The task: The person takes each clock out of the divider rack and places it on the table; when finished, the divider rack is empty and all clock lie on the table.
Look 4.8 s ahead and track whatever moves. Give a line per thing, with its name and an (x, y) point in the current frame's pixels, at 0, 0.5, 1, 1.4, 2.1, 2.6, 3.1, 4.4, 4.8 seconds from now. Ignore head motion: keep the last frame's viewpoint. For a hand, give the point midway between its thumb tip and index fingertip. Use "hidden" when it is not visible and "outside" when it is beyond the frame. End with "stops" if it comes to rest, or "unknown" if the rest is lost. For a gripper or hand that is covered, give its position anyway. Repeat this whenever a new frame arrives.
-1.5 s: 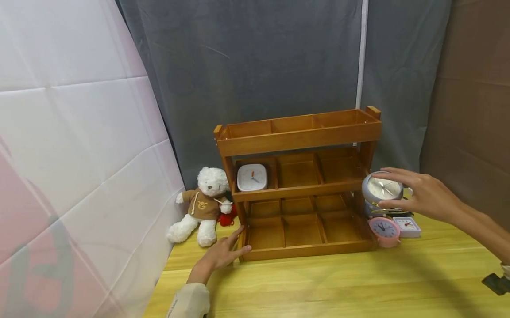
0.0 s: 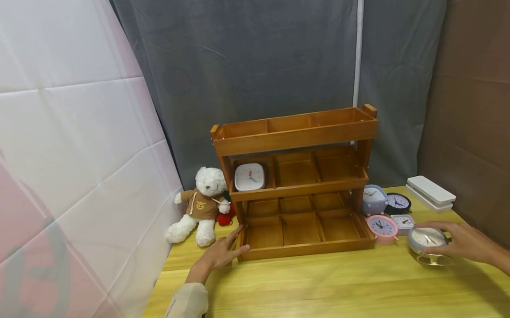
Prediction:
right hand: (406, 238) (413, 242) (408, 233) (389, 226) (360, 215) (336, 199) (305, 187) (239, 173) (240, 172)

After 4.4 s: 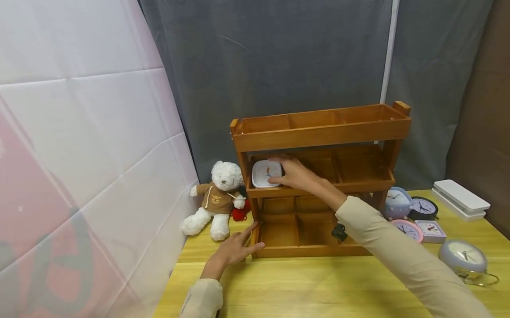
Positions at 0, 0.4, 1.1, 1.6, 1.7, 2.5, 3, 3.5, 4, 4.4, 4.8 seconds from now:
white rounded square clock: (267, 173) (267, 174) (269, 174) (282, 174) (285, 175) (339, 192) (368, 206) (393, 228) (408, 255) (416, 264) (421, 267)
right hand: (257, 170) (257, 169) (262, 164) (279, 164) (282, 165) (336, 182) (364, 196) (388, 217) (401, 240) (408, 247) (411, 251)

